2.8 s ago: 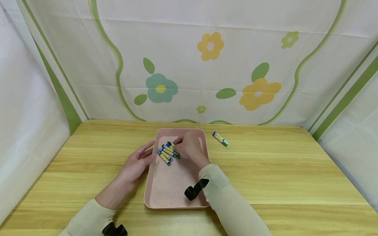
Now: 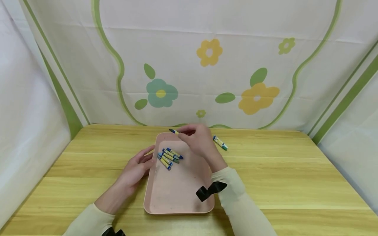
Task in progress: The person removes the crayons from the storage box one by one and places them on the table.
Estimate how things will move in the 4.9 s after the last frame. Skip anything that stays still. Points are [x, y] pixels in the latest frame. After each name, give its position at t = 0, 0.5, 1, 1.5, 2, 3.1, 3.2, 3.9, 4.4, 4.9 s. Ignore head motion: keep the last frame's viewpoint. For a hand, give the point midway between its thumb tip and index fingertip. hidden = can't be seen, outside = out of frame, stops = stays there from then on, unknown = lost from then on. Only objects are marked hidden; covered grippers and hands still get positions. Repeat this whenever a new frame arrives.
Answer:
dark green crayon with yellow wrapper: [177, 133] [188, 127] [198, 125] [209, 125] [220, 124] [224, 140] [223, 140] [222, 141] [222, 141] [225, 143]
right hand: [176, 134] [189, 128] [200, 126] [211, 125] [222, 124] [225, 139] [224, 139] [224, 141] [224, 140] [223, 133]

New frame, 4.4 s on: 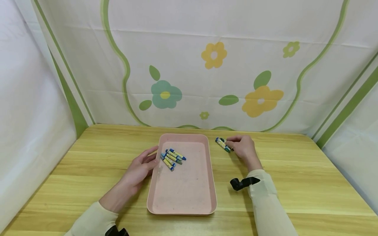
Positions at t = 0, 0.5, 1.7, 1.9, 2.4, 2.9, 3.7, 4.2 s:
right hand: [227, 141] [227, 135] [219, 123] [218, 124] [207, 127] [193, 133] [178, 146] [177, 150]

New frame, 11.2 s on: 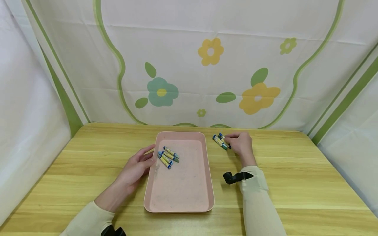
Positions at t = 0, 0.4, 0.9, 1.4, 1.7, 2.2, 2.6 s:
right hand: [226, 137] [225, 139] [225, 139] [224, 135] [223, 134] [222, 128] [220, 123]

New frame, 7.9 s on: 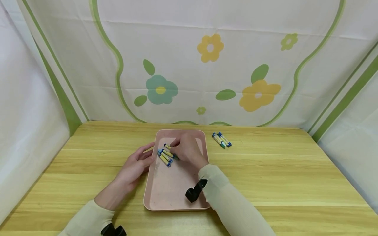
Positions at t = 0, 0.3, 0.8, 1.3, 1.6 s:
light blue crayon with yellow wrapper: [171, 148] [169, 145] [169, 142] [168, 141] [169, 138]
right hand: [168, 149] [167, 147] [167, 143] [166, 142] [167, 138]

